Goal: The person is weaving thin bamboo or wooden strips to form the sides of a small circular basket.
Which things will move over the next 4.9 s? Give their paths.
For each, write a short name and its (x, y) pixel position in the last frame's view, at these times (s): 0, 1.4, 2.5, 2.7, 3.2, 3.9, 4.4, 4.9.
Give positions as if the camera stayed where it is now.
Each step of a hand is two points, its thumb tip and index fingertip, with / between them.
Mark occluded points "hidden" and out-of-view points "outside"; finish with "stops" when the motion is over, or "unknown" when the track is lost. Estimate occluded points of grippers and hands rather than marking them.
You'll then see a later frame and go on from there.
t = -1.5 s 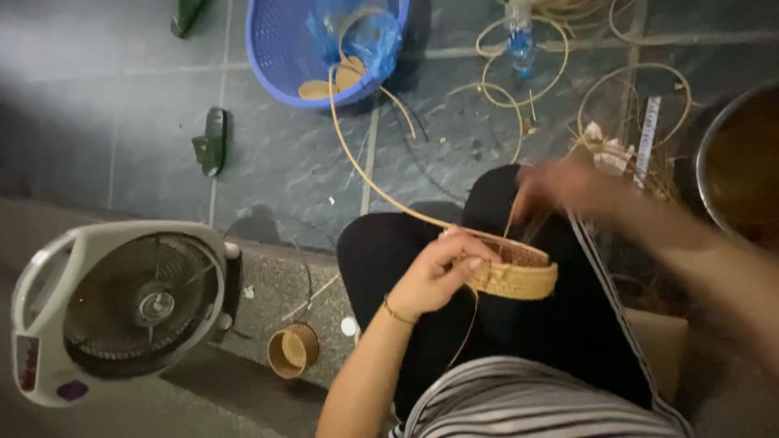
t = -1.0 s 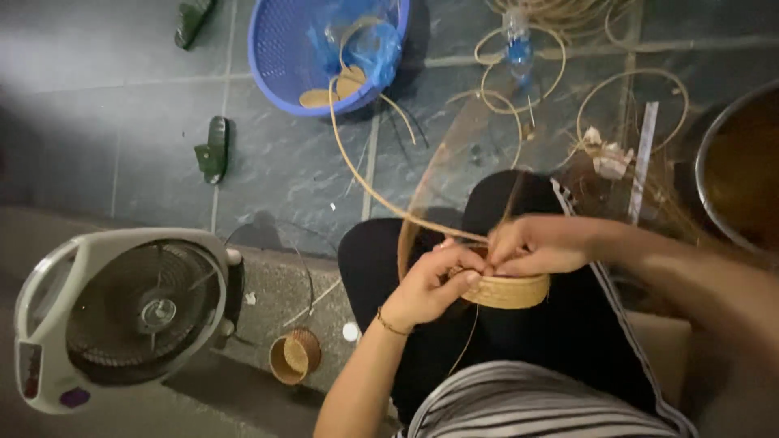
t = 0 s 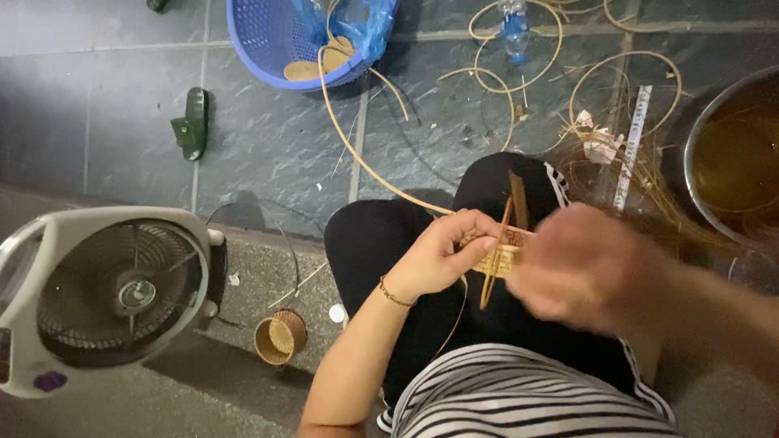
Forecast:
small round woven basket in progress: (497, 255) (505, 270) (501, 260) (509, 264) stops
thin weaving strip: (499, 246) (526, 339) (526, 202) (514, 236) (517, 239) (532, 219) (491, 310) (519, 210)
left hand: (491, 241)/(497, 236) (484, 265)/(486, 263) (492, 247)/(498, 243) (492, 246)/(499, 244) (489, 256)/(495, 251) (495, 249)/(500, 246) (489, 260)/(489, 258) (495, 245)/(500, 240)
right hand: (529, 276)/(523, 258) (508, 262)/(497, 258) (531, 291)/(527, 273) (539, 261)/(533, 238) (525, 239)/(514, 239) (561, 177)/(536, 196) (519, 243)/(506, 240) (545, 225)/(549, 211)

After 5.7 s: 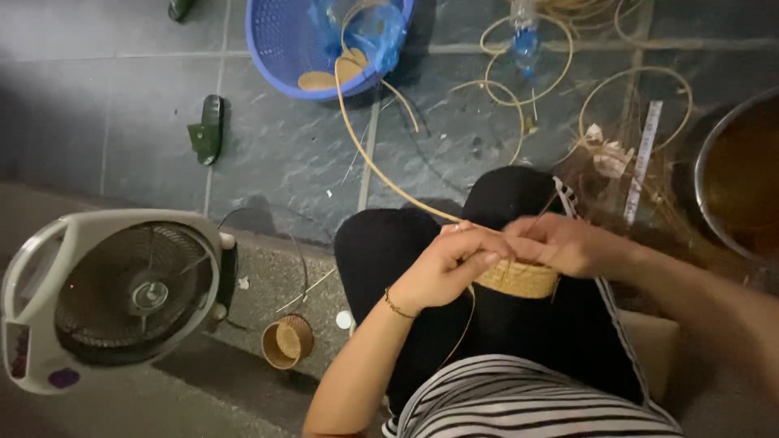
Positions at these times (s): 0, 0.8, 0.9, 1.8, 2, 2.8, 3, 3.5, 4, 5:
thin weaving strip: (547, 207) (480, 318) (525, 226) (534, 231) (526, 211) (513, 258) (521, 223) (524, 218) (512, 257) (492, 323)
black binder clip: hidden hidden (544, 286) (553, 277) (548, 286) (546, 296) (547, 294) (555, 282) (558, 278) (551, 274)
left hand: (496, 261)/(503, 260) (486, 275)/(491, 272) (485, 272)/(489, 271) (496, 258)/(503, 254) (494, 264)/(501, 261) (495, 290)/(494, 285) (491, 280)/(498, 275) (505, 253)/(514, 249) (502, 264)/(506, 260) (491, 269)/(496, 263)
right hand: (527, 226)/(516, 236) (527, 253)/(515, 251) (575, 177)/(567, 187) (527, 231)/(519, 237) (544, 190)/(539, 216) (525, 256)/(519, 251) (557, 198)/(547, 195) (545, 264)/(546, 250) (534, 197)/(531, 223) (527, 225)/(520, 224)

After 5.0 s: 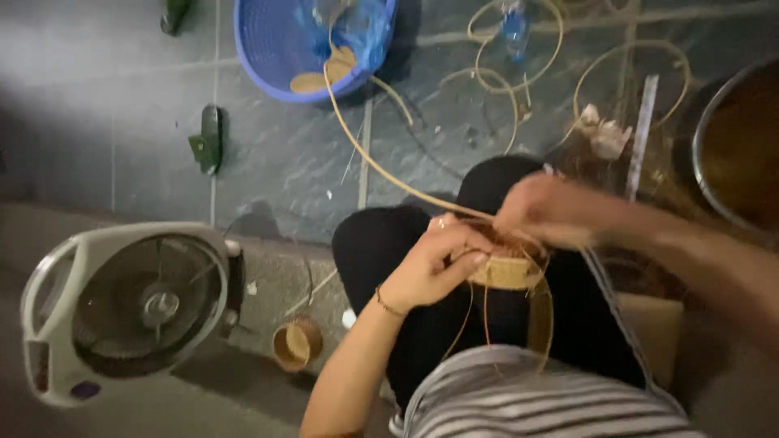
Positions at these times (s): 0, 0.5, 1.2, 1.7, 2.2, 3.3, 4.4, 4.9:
small round woven basket in progress: (506, 263) (499, 260) (502, 264) (498, 263) (494, 273) (497, 276) (491, 267) (484, 260)
thin weaving strip: (487, 316) (509, 208) (501, 261) (499, 242) (457, 330) (509, 217) (489, 213) (497, 198)
long thick rattan cane: (353, 146) (351, 151) (352, 153) (350, 158) (355, 151) (354, 167) (352, 157) (348, 158)
black binder clip: (538, 265) (535, 263) (538, 267) (525, 268) (517, 278) (521, 284) (506, 272) (510, 280)
left hand: (479, 263)/(484, 257) (488, 246)/(496, 240) (488, 250)/(496, 245) (485, 257)/(485, 251) (475, 274)/(478, 266) (485, 258)/(491, 252) (465, 260)/(470, 254) (476, 254)/(477, 247)
right hand: (517, 216)/(510, 216) (535, 237)/(536, 219) (507, 198)/(509, 216) (520, 214)/(505, 226) (502, 257)/(492, 255) (519, 252)/(523, 251) (563, 138)/(554, 138) (514, 274)/(517, 255)

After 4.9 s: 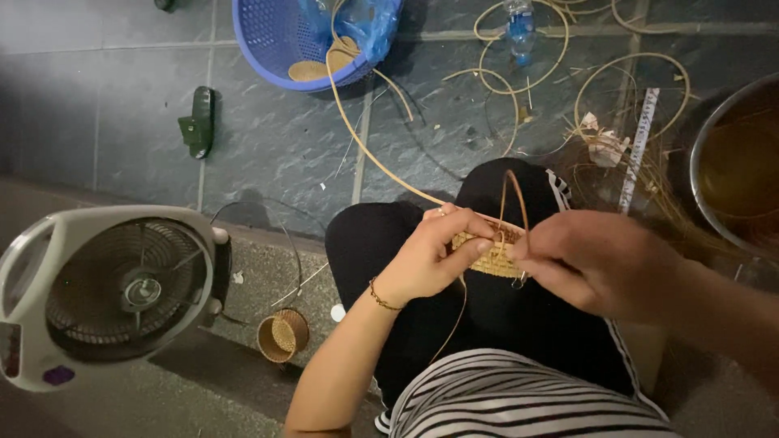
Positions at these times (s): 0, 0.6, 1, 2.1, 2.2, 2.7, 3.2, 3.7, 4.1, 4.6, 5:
small round woven basket in progress: (494, 253) (506, 256) (498, 260) (500, 243) (494, 241) (476, 260) (481, 311) (476, 251) (417, 217) (509, 212) (524, 257)
thin weaving strip: (514, 189) (540, 207) (469, 315) (488, 185) (483, 188) (489, 217) (497, 255) hidden hidden hidden (525, 208)
long thick rattan cane: (357, 140) (361, 133) (363, 134) (364, 140) (362, 145) (357, 160) (383, 211) (356, 141) (202, 108) (414, 34) (451, 125)
black binder clip: (521, 275) (527, 264) (513, 263) (516, 243) (522, 235) (566, 181) (558, 298) (510, 203) (440, 172) (515, 139) (521, 178)
left hand: (487, 247)/(488, 240) (487, 258)/(496, 252) (488, 265)/(489, 257) (541, 271)/(507, 237) (531, 248)/(505, 234) (493, 272)/(477, 266) (543, 406)/(570, 397) (368, 122)/(338, 109) (182, 84)/(203, 81) (497, 206)/(506, 185) (488, 232)/(497, 232)
right hand: (528, 269)/(533, 249) (529, 188)/(526, 201) (504, 260)/(492, 257) (500, 219)/(503, 220) (509, 210)/(502, 210) (575, 191)/(558, 190) (592, 317)/(564, 283) (541, 194)/(505, 194) (462, 176)/(447, 166) (527, 147)/(528, 132) (555, 181)/(531, 169)

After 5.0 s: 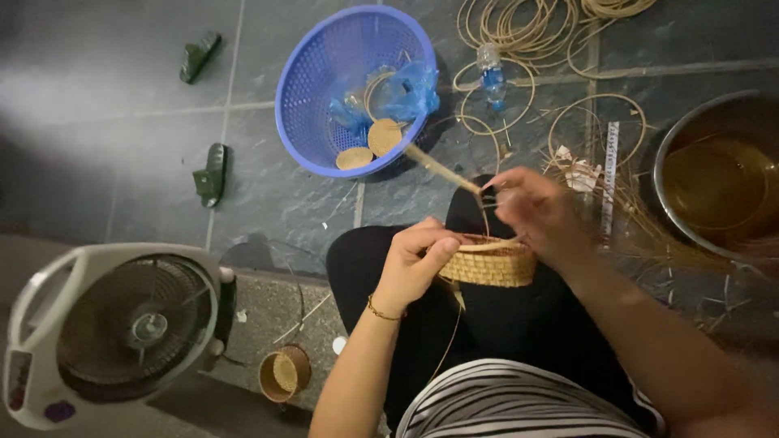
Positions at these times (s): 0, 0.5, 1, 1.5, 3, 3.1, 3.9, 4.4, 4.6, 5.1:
small round woven basket in progress: (489, 262) (506, 267) (500, 279) (496, 277) (496, 269) (495, 270) (498, 283) (500, 286) (508, 287) (499, 277)
thin weaving strip: (486, 219) (413, 224) (446, 230) (458, 235) hidden hidden hidden hidden (495, 265) (523, 235)
long thick rattan cane: (420, 156) (421, 125) (364, 140) (375, 140) (371, 131) (365, 135) (349, 147) (353, 141) (349, 141) (365, 136)
black binder clip: (483, 197) (498, 232) (501, 242) (495, 244) (522, 264) (523, 261) (535, 274) hidden hidden hidden
left hand: (456, 242)/(465, 242) (478, 245)/(486, 236) (502, 314)/(494, 257) (492, 311)/(488, 264) (488, 293)/(494, 254) (489, 293)/(497, 253) (495, 317)/(484, 254) (458, 264)/(483, 258) (475, 266)/(489, 263) (490, 257)/(490, 265)
right hand: (510, 196)/(492, 190) (508, 240)/(497, 222) (512, 251)/(501, 231) (508, 257)/(495, 234) (515, 241)/(502, 260) (513, 234)/(501, 251) (525, 255)/(495, 242) (498, 268)/(493, 275) (500, 274)/(502, 284) (657, 160)/(641, 162)

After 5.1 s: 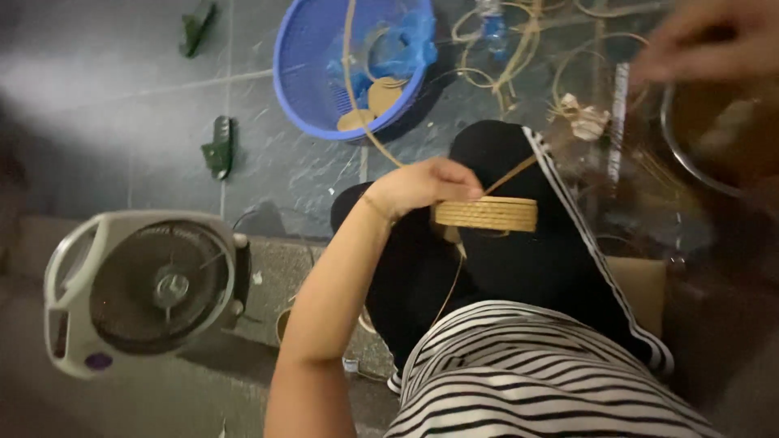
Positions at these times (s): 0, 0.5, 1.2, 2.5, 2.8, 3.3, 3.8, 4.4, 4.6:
small round woven basket in progress: (487, 214) (493, 213) (499, 157) (500, 187) (500, 197) (497, 206) (497, 208) (495, 211) (514, 208)
thin weaving strip: (511, 174) hidden hidden (506, 194) (508, 208) (529, 221) (552, 234) (561, 242) (522, 218)
long thick rattan cane: (348, 79) (332, 91) (295, 187) (254, 120) (295, 118) (301, 99) (284, 109) (289, 66) (306, 66)
black binder clip: hidden hidden hidden (523, 224) (517, 235) (525, 240) (523, 242) (522, 246) (552, 234)
white measuring tape strip: (617, 122) (617, 122) (617, 122) (669, 131) (634, 154) (591, 183) (597, 182) (592, 189) (636, 142)
left hand: (477, 194)/(479, 204) (484, 199)/(478, 210) (462, 197)/(473, 183) (470, 207)/(438, 173) (480, 223)/(452, 182) (469, 228)/(438, 189) (468, 228)/(437, 191) (464, 228)/(438, 192) (454, 235)/(467, 212)

